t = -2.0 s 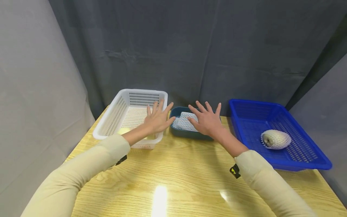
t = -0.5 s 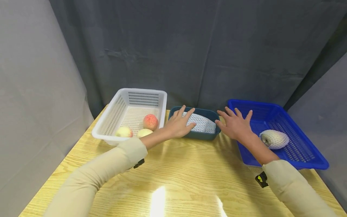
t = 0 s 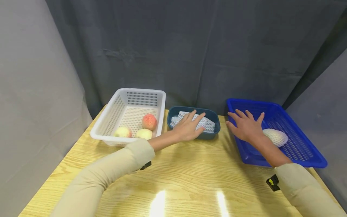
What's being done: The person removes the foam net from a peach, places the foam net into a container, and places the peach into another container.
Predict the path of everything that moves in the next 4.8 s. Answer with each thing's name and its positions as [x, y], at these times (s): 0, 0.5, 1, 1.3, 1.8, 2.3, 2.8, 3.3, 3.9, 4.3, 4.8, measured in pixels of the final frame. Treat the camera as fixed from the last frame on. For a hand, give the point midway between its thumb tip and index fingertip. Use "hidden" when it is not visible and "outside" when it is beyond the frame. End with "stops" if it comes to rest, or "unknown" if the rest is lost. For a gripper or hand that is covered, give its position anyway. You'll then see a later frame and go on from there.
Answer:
white foam net sleeve: [276, 137] [276, 137] [276, 137] [276, 137] [276, 137] [276, 137] [270, 133] [268, 133] [272, 133] stops
left hand: [209, 120] [222, 126] [234, 135] [242, 139] [252, 145] [257, 148] [258, 151] stops
right hand: [231, 117] [241, 118] [248, 122] [253, 125] [261, 127] [266, 127] [273, 128] [268, 136] [273, 136] [272, 137] [271, 140]

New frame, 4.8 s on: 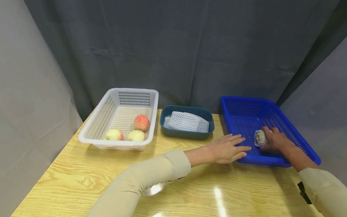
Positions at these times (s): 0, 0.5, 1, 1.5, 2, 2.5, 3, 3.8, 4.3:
pale yellow peach: [263, 139] [262, 134] [259, 129] [256, 125] [255, 122] [244, 121] [231, 123] [214, 131] [206, 139]
white foam net sleeve: [264, 139] [264, 135] [261, 130] [258, 126] [257, 123] [246, 122] [232, 124] [214, 132] [206, 140]
right hand: [264, 138] [263, 134] [260, 129] [257, 126] [256, 123] [246, 122] [234, 123] [217, 130] [210, 137]

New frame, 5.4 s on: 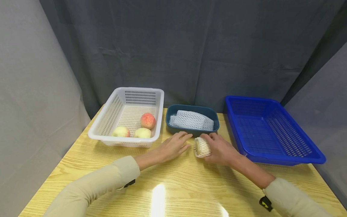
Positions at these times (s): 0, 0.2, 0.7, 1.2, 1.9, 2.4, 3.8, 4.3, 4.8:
pale yellow peach: [204, 148] [202, 147] [199, 148] [199, 147] [200, 147] [200, 147] [199, 147] [199, 143] [199, 139]
white foam net sleeve: [204, 148] [202, 147] [199, 148] [199, 147] [202, 147] [202, 147] [199, 147] [199, 143] [199, 139]
left hand: [195, 139] [195, 140] [195, 140] [195, 140] [190, 140] [181, 140] [192, 141] [193, 137] [195, 138]
right hand: [206, 146] [205, 146] [202, 147] [202, 145] [209, 146] [218, 148] [202, 146] [203, 143] [203, 138]

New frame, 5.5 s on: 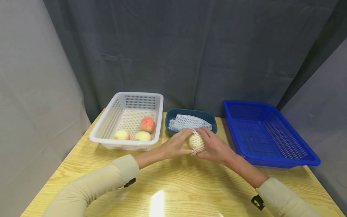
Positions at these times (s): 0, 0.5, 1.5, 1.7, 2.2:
pale yellow peach: [197, 141] [189, 137] [173, 129] [172, 128] [165, 124]
white foam net sleeve: [199, 141] [198, 138] [203, 115] [203, 116] [201, 120]
left hand: [199, 141] [194, 137] [178, 130] [176, 128] [170, 125]
right hand: [200, 141] [203, 136] [212, 117] [211, 118] [207, 123]

